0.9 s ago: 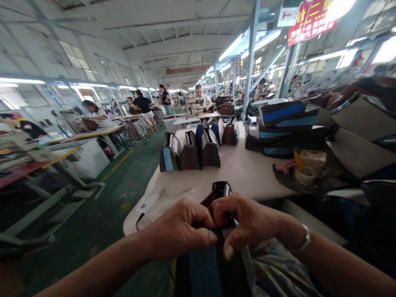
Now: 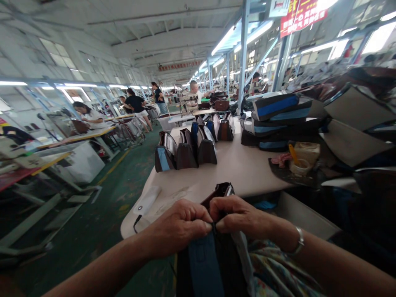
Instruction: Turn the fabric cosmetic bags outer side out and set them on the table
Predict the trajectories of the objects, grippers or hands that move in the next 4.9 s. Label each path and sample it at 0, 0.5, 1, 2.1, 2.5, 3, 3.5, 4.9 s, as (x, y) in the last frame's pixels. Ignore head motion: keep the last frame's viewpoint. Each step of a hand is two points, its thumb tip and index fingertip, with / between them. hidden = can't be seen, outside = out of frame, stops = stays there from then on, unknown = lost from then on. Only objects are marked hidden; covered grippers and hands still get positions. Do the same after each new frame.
dark cosmetic bag with light blue stripe: (213, 252) (215, 252) (217, 255) (218, 256) (218, 258) (212, 267) (219, 267) (171, 217)
left hand: (209, 232)/(207, 239) (212, 234)/(209, 239) (216, 240)/(211, 242) (205, 233)/(204, 240) (209, 225)/(206, 238) (215, 244)/(193, 251) (210, 227)/(202, 250) (219, 221)/(213, 207)
right hand: (218, 232)/(219, 228) (221, 236)/(220, 230) (220, 237)/(219, 231) (217, 235)/(217, 223) (223, 229)/(217, 229) (229, 251)/(218, 254) (219, 236)/(233, 240) (204, 234)/(199, 238)

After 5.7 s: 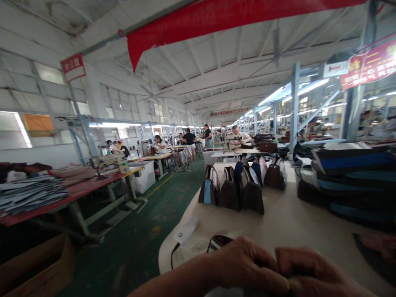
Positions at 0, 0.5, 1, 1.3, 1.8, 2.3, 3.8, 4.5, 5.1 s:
dark cosmetic bag with light blue stripe: (220, 245) outside outside outside outside outside outside outside outside
left hand: (288, 294)/(280, 292) (290, 282)/(281, 281) (278, 269)/(275, 280) (266, 263)/(270, 272) (292, 283)/(274, 289) (270, 264)/(270, 272) (274, 288)/outside (273, 276)/(253, 287) (282, 289)/(258, 293)
right hand: (291, 282)/(293, 291) (303, 291)/(294, 282) (291, 276)/(289, 270) (291, 274)/(290, 279) (299, 274)/(293, 277) (288, 264)/(295, 271) (284, 285)/(281, 284) outside (280, 285)/outside

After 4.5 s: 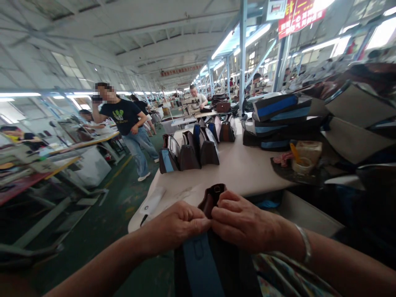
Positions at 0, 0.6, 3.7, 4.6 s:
dark cosmetic bag with light blue stripe: (213, 254) (214, 253) (292, 88) (292, 88)
dark cosmetic bag with blue patterned side: (209, 150) (209, 150) (204, 148) (222, 219)
left hand: (209, 221)/(194, 237) (215, 229)/(197, 242) unknown
right hand: (218, 233)/(216, 235) (213, 228)/(226, 231) (202, 148)/(204, 145) (219, 205)/(226, 196)

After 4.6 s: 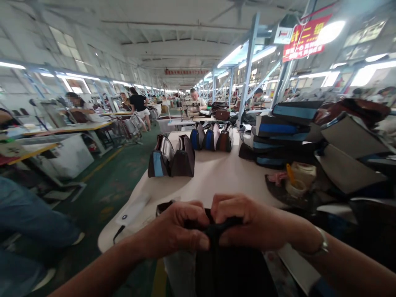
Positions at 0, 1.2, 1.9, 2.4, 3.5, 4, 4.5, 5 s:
dark cosmetic bag with blue patterned side: (220, 260) (218, 249) (238, 248) (213, 269) (213, 278) (212, 280) (216, 281) (217, 282)
left hand: (213, 247)/(206, 241) (215, 216)/(211, 231) (222, 225)/(215, 235) (193, 253)/(211, 248) (213, 251)/(200, 260) (211, 242)/(195, 265) (215, 254)/(199, 264) (208, 253)/(195, 262)
right hand: (221, 248)/(229, 235) (223, 222)/(221, 221) (252, 247)/(234, 219) (226, 256)/(225, 250) (217, 253)/(217, 251) (221, 251)/(214, 259) (218, 259)/(230, 262) (210, 268)/(232, 262)

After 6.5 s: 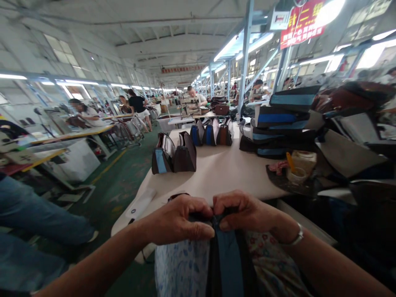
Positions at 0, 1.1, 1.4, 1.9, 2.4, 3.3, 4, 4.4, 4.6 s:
dark cosmetic bag with blue patterned side: (207, 257) (214, 249) (213, 245) (209, 248) (201, 264) (205, 265) (214, 268) (213, 262) (214, 261)
left hand: (216, 234)/(213, 226) (212, 216)/(212, 219) (211, 207)/(208, 214) (212, 221)/(204, 231) (214, 237)/(194, 248) (190, 249)/(190, 248) (215, 252)/(207, 252) (206, 240)/(200, 247) (206, 234)/(204, 248)
right hand: (223, 232)/(222, 225) (225, 220)/(224, 218) (224, 220)/(222, 217) (217, 219)/(218, 221) (223, 249)/(224, 254) (208, 258)/(209, 236) (217, 251)/(215, 236) (216, 238)/(213, 231) (213, 238)/(213, 230)

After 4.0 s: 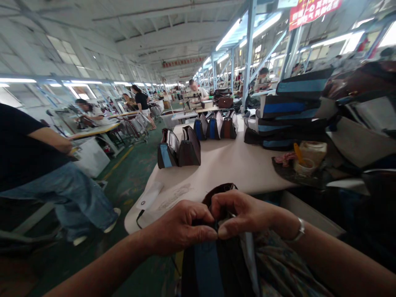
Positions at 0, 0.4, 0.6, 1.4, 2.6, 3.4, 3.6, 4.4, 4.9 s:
left hand: (219, 238)/(212, 239) (211, 228)/(205, 234) (210, 222)/(209, 234) (212, 218)/(199, 234) (210, 223)/(197, 242) (207, 233)/(193, 248) (211, 233)/(195, 248) (207, 240)/(188, 248) (204, 250)/(197, 256)
right hand: (221, 237)/(219, 224) (220, 225)/(217, 219) (217, 226)/(218, 219) (224, 218)/(218, 224) (214, 223)/(218, 233) (215, 228)/(210, 233) (215, 227)/(213, 235) (207, 231)/(210, 232) (217, 229)/(213, 239)

